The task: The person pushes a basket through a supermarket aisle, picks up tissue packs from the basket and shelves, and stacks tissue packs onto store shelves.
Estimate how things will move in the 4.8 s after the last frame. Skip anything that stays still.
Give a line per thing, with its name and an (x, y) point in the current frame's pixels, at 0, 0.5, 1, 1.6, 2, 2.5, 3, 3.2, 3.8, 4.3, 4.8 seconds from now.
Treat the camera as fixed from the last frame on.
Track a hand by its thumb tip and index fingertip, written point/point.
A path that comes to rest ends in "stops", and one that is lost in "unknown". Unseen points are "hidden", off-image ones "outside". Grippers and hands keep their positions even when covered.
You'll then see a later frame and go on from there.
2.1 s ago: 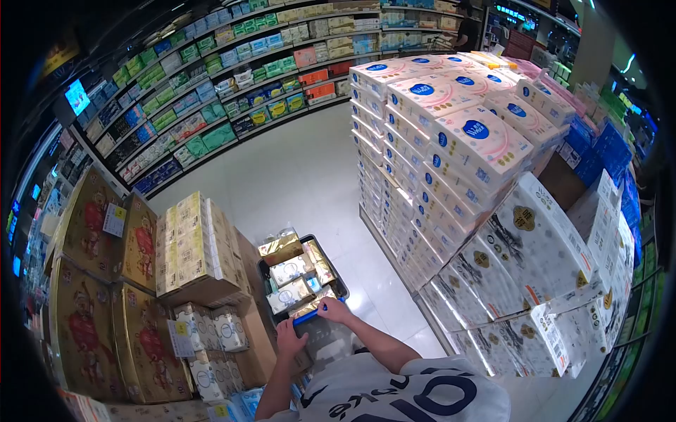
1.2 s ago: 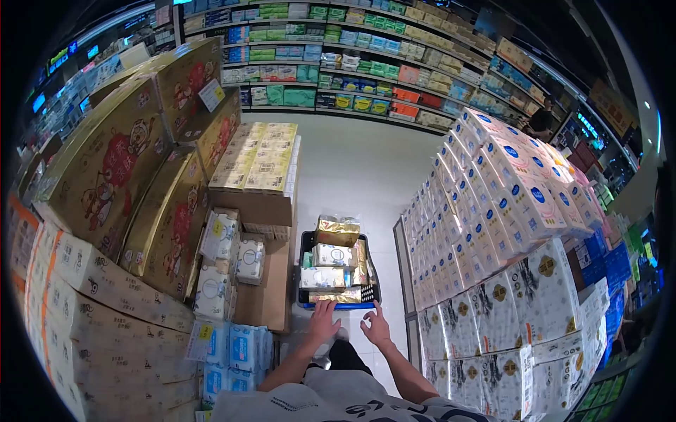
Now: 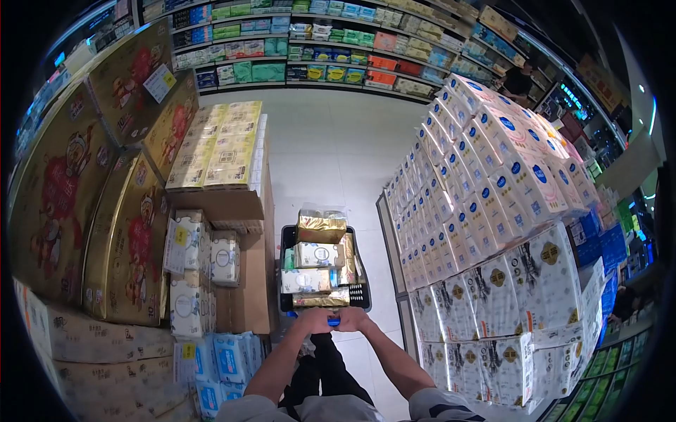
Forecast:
black shopping basket with blue handle: (323, 272) (323, 264) (328, 254) (329, 227) (323, 202) (322, 181) (325, 169) (324, 165) (314, 159) (310, 162) (308, 162)
left hand: (331, 329)/(330, 321) (328, 317)/(331, 307) (329, 308)/(330, 297) (324, 273)/(325, 266) (323, 245)/(324, 241) (327, 222)/(325, 221) (326, 209)/(326, 210) (328, 203)/(327, 203) (327, 192)/(325, 193) stops
right hand: (335, 328)/(339, 324) (336, 316)/(341, 313) (336, 306)/(339, 302) (329, 273)/(335, 272) (330, 245)/(337, 245) (332, 227)/(339, 225) (332, 211)/(338, 212) (334, 209)/(337, 209) (333, 196)/(335, 196) (334, 196)/(338, 194) (335, 195)/(340, 193)

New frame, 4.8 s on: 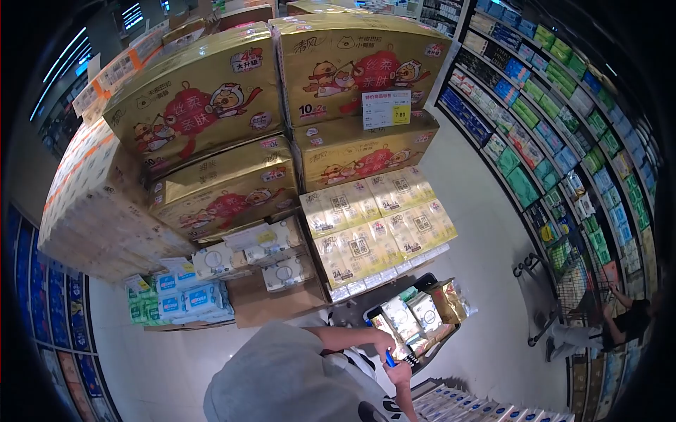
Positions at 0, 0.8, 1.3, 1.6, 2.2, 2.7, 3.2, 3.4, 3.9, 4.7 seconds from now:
large gold tissue pack with red cartoon print: (190, 105) (193, 102) (187, 143) (188, 186) (156, 138) (274, 151) (288, 184) (291, 197) (291, 221) (486, 262)
left hand: (380, 362)/(387, 356) (206, 44)/(185, 37) (200, 152)/(181, 109) (176, 215)/(156, 195) (93, 216)/(105, 189) (194, 200)/(221, 163) (214, 218)/(245, 182) (225, 222)/(254, 190) (247, 219)/(279, 201) (426, 245)/(437, 240)
right hand: (384, 365)/(390, 368) (384, 365)/(389, 370) (382, 362)/(387, 367) (394, 316)/(403, 310) (339, 253)/(347, 212) (343, 289)/(362, 252) (360, 300)/(374, 270) (383, 294)/(381, 271) (423, 286)/(438, 271) (527, 356)/(528, 334)

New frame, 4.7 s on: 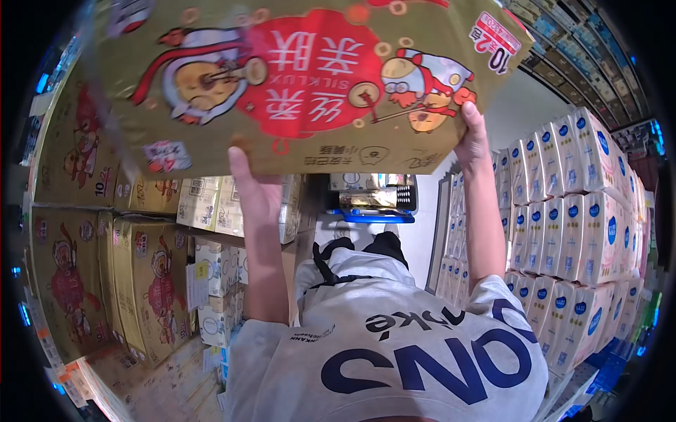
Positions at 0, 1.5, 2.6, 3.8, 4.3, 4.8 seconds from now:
black shopping basket with blue handle: (372, 192) (372, 192) (370, 163) (380, 181) (386, 197) (370, 218)
large gold tissue pack with red cartoon print: (306, 79) (375, 216) (373, 206) stops
left hand: (224, 150)/(241, 126) (291, 222)/(302, 218) (354, 230)/(345, 227) (376, 253)/(366, 224) (374, 268)/(363, 237) (362, 289)/(359, 262)
right hand: (466, 102)/(444, 82) (438, 203)/(436, 194) (374, 223)/(383, 214) (382, 235)/(383, 223) (379, 249)/(381, 238) (374, 268)/(378, 257)

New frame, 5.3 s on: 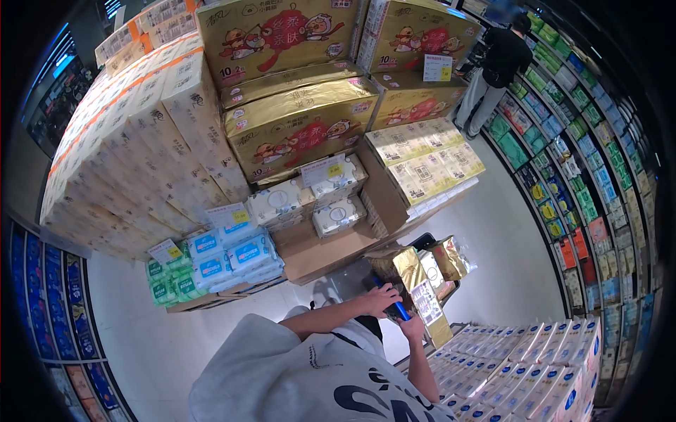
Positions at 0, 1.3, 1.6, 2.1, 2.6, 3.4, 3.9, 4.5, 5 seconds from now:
black shopping basket with blue handle: (418, 281) (390, 305) (384, 308) (375, 315) (359, 327) (322, 342) (327, 338) stops
cream floral tissue pack: (430, 269) (430, 269) (430, 269) (430, 269) (430, 269) (430, 269) (338, 326) (349, 331) (295, 335)
left hand: (383, 316)/(401, 300) (337, 347)/(354, 329) (330, 352)/(344, 334) (313, 356)/(326, 341) (286, 365)/(301, 352) (250, 376)/(264, 364) (216, 353)/(215, 341) (248, 326)/(245, 309) (273, 352)/(261, 308)
right hand: (397, 320)/(405, 316) (357, 348)/(364, 345) (347, 354)/(354, 352) (325, 359)/(335, 359) (304, 371)/(312, 372) (298, 369)/(314, 365) (323, 328)/(345, 313) (333, 344)/(369, 333) (271, 359)/(262, 330)

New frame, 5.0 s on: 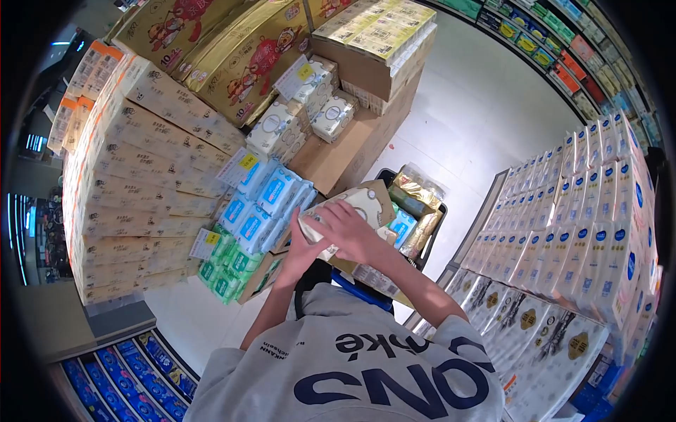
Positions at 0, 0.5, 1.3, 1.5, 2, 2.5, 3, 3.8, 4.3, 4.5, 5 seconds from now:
cream floral tissue pack: (349, 216) (322, 186) (312, 150) (312, 153) (304, 151) stops
cream floral tissue pack: (369, 235) (369, 235) (369, 235) (369, 235) (369, 235) (369, 235) (369, 235) (376, 225) (392, 208) (388, 201) (353, 180)
left hand: (336, 242)/(302, 208) (305, 201)/(308, 197) (300, 166)/(293, 167) (296, 168)/(290, 171) (295, 167)/(291, 174) (295, 157)/(289, 159) (338, 197)/(337, 191) (368, 214)/(359, 213) (378, 202)/(367, 194) (374, 194)/(363, 185) (322, 174)/(329, 169)
right hand: (337, 251)/(310, 216) (331, 192)/(361, 184) (314, 149)/(327, 152) (313, 155)/(325, 157) (307, 149)/(314, 151) (302, 163)/(318, 157) (371, 206)/(373, 207) (401, 218)/(398, 233) (413, 213)/(414, 222) (408, 209)/(419, 212) (381, 172)/(395, 172)

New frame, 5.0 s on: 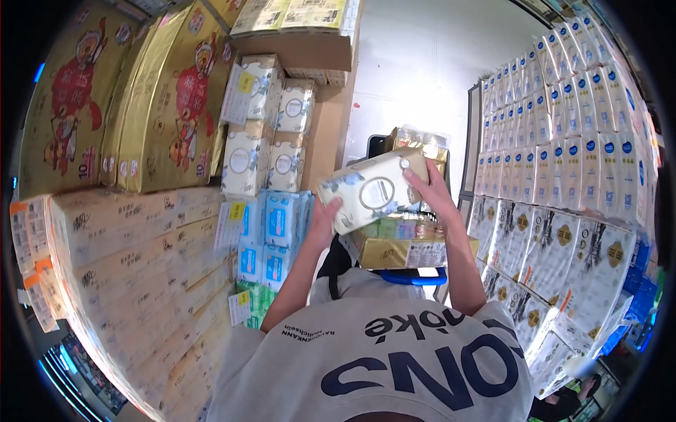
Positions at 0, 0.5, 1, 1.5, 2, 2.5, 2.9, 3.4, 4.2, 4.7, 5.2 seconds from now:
large gold tissue pack with red cartoon print: (414, 245) (414, 245) (414, 245) (414, 245) (414, 245) (414, 245) (414, 245) (411, 243) (415, 213) (378, 200) (372, 186)
cream floral tissue pack: (375, 191) (344, 205) (332, 182) (313, 162) (288, 107) (291, 92) (304, 101) (304, 101) (304, 101) (304, 101) hidden
left hand: (337, 199)/(336, 186) (301, 200)/(321, 193) (320, 207)/(329, 193) (313, 202)/(309, 196) (305, 261)/(299, 257) (313, 264)/(306, 258) (337, 247)/(331, 239) (360, 220)/(370, 230) (342, 265)/(319, 225) (263, 256)/(242, 214) (226, 245)/(214, 207)
right hand: (407, 174)/(413, 160) (411, 171)/(393, 169) (363, 182)/(371, 170) (328, 169)/(345, 157) (291, 117)/(311, 110) (294, 124)/(301, 118) (388, 198)/(392, 188) (477, 236)/(482, 243) (517, 245)/(501, 236) (488, 209)/(472, 192) (501, 201)/(496, 161)

